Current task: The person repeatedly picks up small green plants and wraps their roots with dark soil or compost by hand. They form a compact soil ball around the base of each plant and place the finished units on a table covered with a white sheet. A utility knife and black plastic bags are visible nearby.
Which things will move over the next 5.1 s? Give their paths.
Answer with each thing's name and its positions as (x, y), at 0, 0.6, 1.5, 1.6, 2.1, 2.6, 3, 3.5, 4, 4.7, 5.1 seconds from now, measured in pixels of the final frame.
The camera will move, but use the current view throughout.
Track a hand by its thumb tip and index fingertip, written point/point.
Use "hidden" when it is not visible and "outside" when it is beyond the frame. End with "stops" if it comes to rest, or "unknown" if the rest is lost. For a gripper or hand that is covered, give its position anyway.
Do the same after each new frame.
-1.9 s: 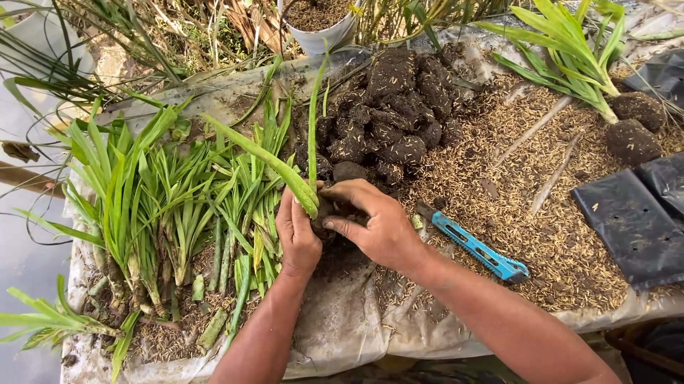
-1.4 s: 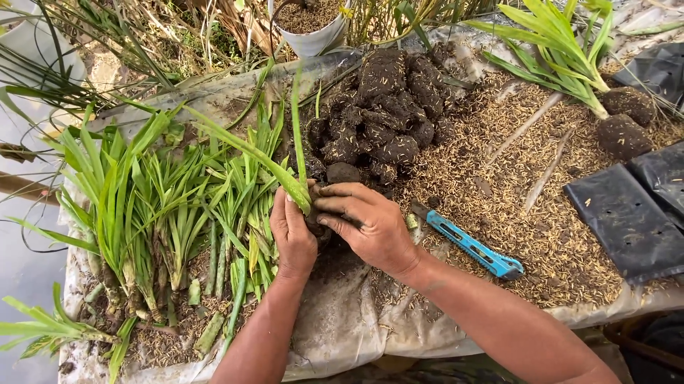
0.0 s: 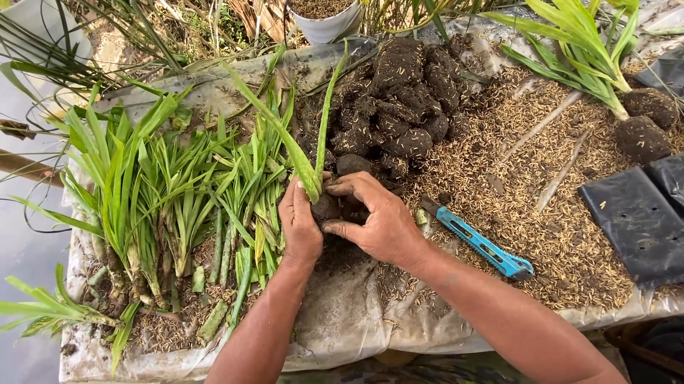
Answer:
left hand: (298, 180)/(323, 175) (299, 186)/(326, 177) (292, 182)/(318, 177) (292, 181)/(319, 176) (292, 182)/(321, 171) (287, 190)/(315, 178) (291, 194)/(319, 183) (303, 188)/(322, 176) (290, 187)/(313, 168) (319, 194)/(332, 180) (305, 196)/(315, 189)
right hand: (322, 225)/(330, 191) (330, 212)/(326, 190) (323, 227)/(322, 194) (320, 239)/(322, 189) (326, 222)/(321, 190) (326, 217)/(326, 188) (327, 222)/(328, 190) (328, 217)/(319, 197) (329, 218)/(331, 178) (346, 192)/(341, 166) (339, 214)/(339, 175)

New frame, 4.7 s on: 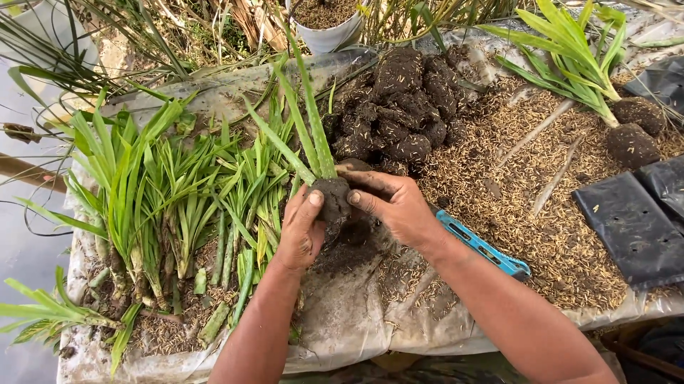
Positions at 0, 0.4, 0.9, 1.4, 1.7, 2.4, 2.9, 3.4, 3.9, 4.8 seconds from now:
aloe plant with soil ball: (328, 189) (324, 187) (326, 188) (329, 192) (326, 190) (333, 190) (339, 186) (330, 193) (329, 195) (322, 202)
left hand: (323, 196)/(335, 182) (308, 199)/(317, 192) (322, 206)/(312, 189) (332, 215)/(308, 187) (327, 211)/(314, 177) (336, 209)/(326, 168) (320, 201)/(326, 176) (304, 196)/(334, 162) (318, 194)/(327, 177) (299, 185)/(317, 178)
right hand: (349, 194)/(344, 168) (342, 215)/(341, 177) (343, 209)/(343, 176) (344, 215)/(346, 180) (347, 207)/(344, 178) (341, 216)/(346, 178) (347, 205)/(350, 171) (347, 204)/(342, 182) (337, 221)/(340, 177) (329, 232)/(332, 185)

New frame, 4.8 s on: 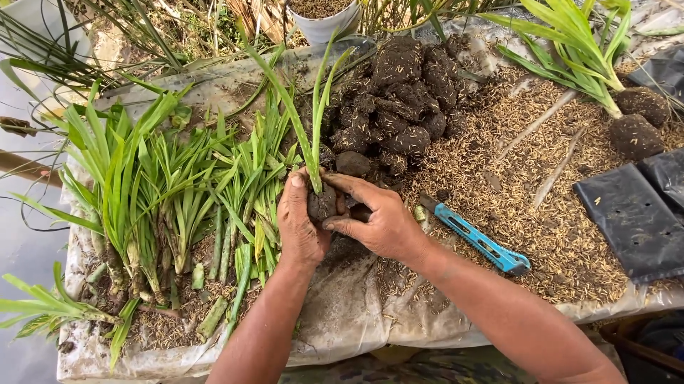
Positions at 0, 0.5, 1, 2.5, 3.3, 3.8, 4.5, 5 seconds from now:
aloe plant with soil ball: (320, 195) (322, 195) (325, 191) (330, 188) (331, 190) (322, 181) (320, 185) (323, 190)
left hand: (296, 178)/(314, 171) (299, 179)/(314, 171) (323, 203)/(316, 165) (323, 198)/(318, 160) (320, 189)/(319, 158) (307, 183)/(310, 164) (303, 179)/(311, 170) (309, 180)/(315, 162)
right hand: (326, 226)/(329, 178) (333, 223)/(334, 178) (329, 208)/(327, 172) (339, 215)/(339, 173) (343, 202)/(333, 175) (335, 206)/(334, 166) (332, 218)/(335, 179) (332, 209)/(335, 183)

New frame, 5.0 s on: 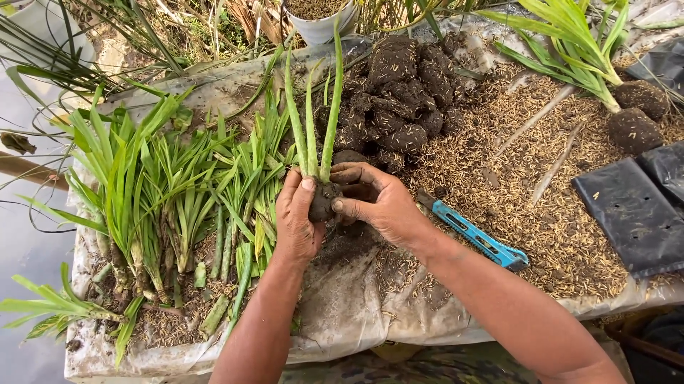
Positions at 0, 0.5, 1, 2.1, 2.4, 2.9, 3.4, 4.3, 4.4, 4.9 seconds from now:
aloe plant with soil ball: (321, 189) (324, 191) (318, 187) (314, 185) (312, 181) (321, 182) (316, 181) (324, 177) stops
left hand: (308, 179)/(313, 161) (311, 177)/(314, 163) (302, 176)/(312, 160) (301, 176)/(310, 166) (289, 172)/(304, 175) (308, 173)/(314, 173) (290, 169)/(313, 172) (306, 170)/(315, 165) stops
right hand: (330, 207)/(332, 182) (327, 215)/(335, 182) (328, 219)/(331, 179) (324, 213)/(323, 172) (329, 214)/(324, 169) (326, 215)/(334, 176) (317, 229)/(325, 167) (320, 220)/(335, 161) (323, 213)/(338, 161) (324, 212)/(335, 162)

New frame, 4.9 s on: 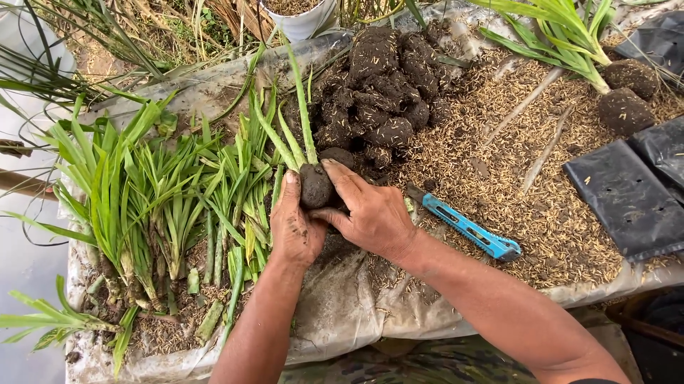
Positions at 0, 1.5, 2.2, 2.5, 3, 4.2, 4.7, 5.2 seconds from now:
aloe plant with soil ball: (313, 176) (300, 185) (300, 188) (299, 187) (310, 172) (304, 191) (265, 186) (262, 184)
left hand: (295, 171)/(301, 166) (291, 187)/(292, 166) (283, 185)/(281, 163) (296, 184)/(295, 158) (300, 184)/(271, 149) (317, 195)/(299, 156) (270, 171)/(272, 166) (268, 166)/(271, 163)
right hand: (312, 213)/(320, 162) (317, 208)/(311, 178) (314, 214)/(308, 182) (317, 211)/(310, 180) (321, 205)/(325, 161) (319, 220)/(310, 176) (341, 226)/(336, 206) (394, 196)/(391, 181)

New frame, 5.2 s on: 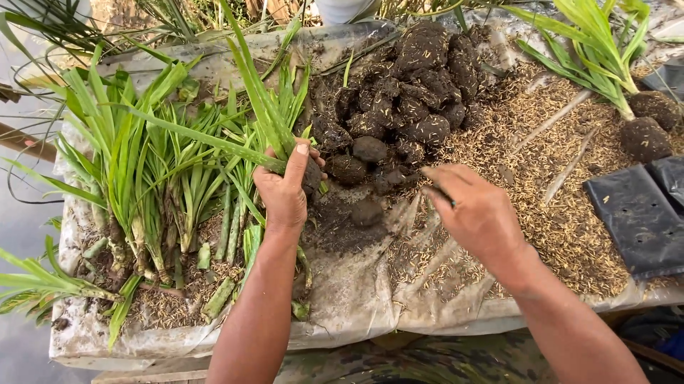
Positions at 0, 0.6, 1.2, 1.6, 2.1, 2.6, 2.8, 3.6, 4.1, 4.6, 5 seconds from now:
aloe plant with soil ball: (296, 163) (302, 165) (306, 165) (305, 164) (307, 167) (304, 166) (305, 166) stops
small dark soil lump: (390, 180) (386, 182) (395, 177) (390, 175) (386, 189) (382, 198) (386, 207) hidden hidden hidden hidden
left hand: (305, 145)/(307, 143) (315, 148)/(316, 147) (318, 151)/(320, 149) (316, 154)/(319, 150) (320, 159)/(324, 155) stops
right hand: (427, 192)/(424, 176) (401, 190)/(398, 176) (398, 181)/(396, 168) (377, 186)/(367, 175) (375, 196)/(373, 184) (375, 211)/(367, 202) (379, 221)/(370, 214) (386, 185)/(373, 180) (389, 177)/(376, 180) (391, 188)/(377, 181) (387, 191)/(382, 177)

